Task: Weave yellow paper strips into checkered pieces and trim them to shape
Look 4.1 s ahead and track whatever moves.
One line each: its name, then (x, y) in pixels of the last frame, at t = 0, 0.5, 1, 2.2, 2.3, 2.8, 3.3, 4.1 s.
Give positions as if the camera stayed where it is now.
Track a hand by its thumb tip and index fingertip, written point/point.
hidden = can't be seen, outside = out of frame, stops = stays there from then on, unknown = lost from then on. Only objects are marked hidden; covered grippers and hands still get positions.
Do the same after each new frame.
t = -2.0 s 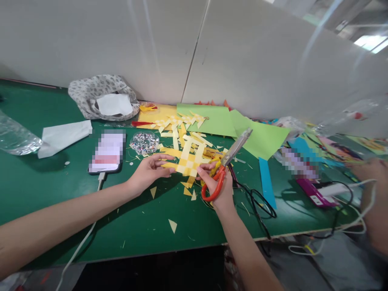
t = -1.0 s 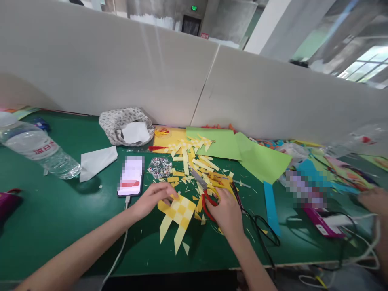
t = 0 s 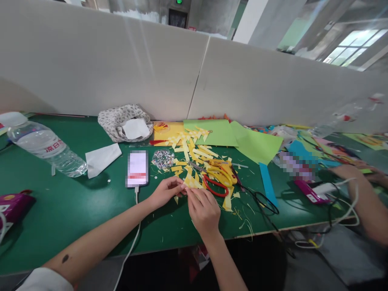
yellow checkered woven paper piece: (192, 181) (199, 201) (201, 173) (195, 174) stops
left hand: (186, 186)/(184, 187) (191, 198)/(190, 199) (181, 186)/(183, 186) (183, 192)/(189, 185) (187, 195)/(193, 182) (189, 198)/(196, 182) (188, 193)/(190, 179) (184, 189)/(185, 189)
right hand: (190, 195)/(185, 191) (207, 200)/(214, 186) (205, 173)/(207, 159) (172, 149)/(172, 153) (173, 149)/(174, 151) (172, 153)/(173, 156) (172, 155)/(173, 158) (172, 157)/(170, 161)

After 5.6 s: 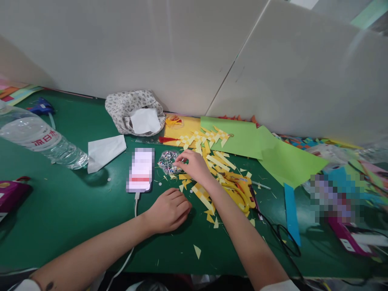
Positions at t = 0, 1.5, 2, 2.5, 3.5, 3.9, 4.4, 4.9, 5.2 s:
left hand: (189, 211)/(190, 209) (202, 196)/(195, 187) (202, 199)/(196, 186) (199, 198)/(194, 186) (201, 197)/(191, 187) (201, 196)/(191, 186) (201, 195)/(189, 187) stops
right hand: (175, 162)/(176, 164) (201, 200)/(203, 199) (205, 199)/(204, 199) (204, 199)/(203, 198) (207, 200)/(211, 210) (205, 199)/(213, 207) stops

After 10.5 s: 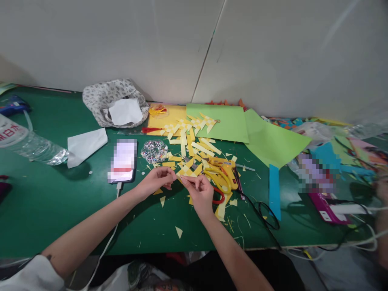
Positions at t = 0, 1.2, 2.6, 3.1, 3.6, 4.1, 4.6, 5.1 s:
right hand: (184, 180)/(197, 188) (182, 182)/(195, 191) (182, 182)/(196, 190) (182, 182)/(196, 190) (182, 183)/(195, 193) (182, 184)/(192, 196) stops

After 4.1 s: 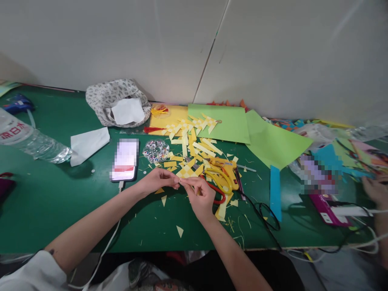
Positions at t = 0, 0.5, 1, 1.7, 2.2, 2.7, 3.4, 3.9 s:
left hand: (180, 181)/(181, 183) (180, 181)/(181, 183) (180, 182)/(181, 183) (180, 181)/(182, 181) (180, 182)/(181, 183) (180, 182)/(181, 184) (178, 182)/(174, 173) (178, 183)/(172, 173)

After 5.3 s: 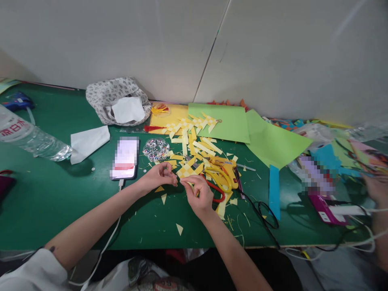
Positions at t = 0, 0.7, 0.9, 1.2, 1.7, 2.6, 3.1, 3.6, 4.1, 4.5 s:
right hand: (185, 184)/(193, 195) (184, 185)/(192, 195) (184, 184)/(192, 195) (184, 185)/(192, 196) (183, 185)/(191, 197) (185, 185)/(192, 197) (184, 184)/(192, 197) (183, 186)/(191, 198) (182, 185)/(193, 197) (186, 176)/(196, 188)

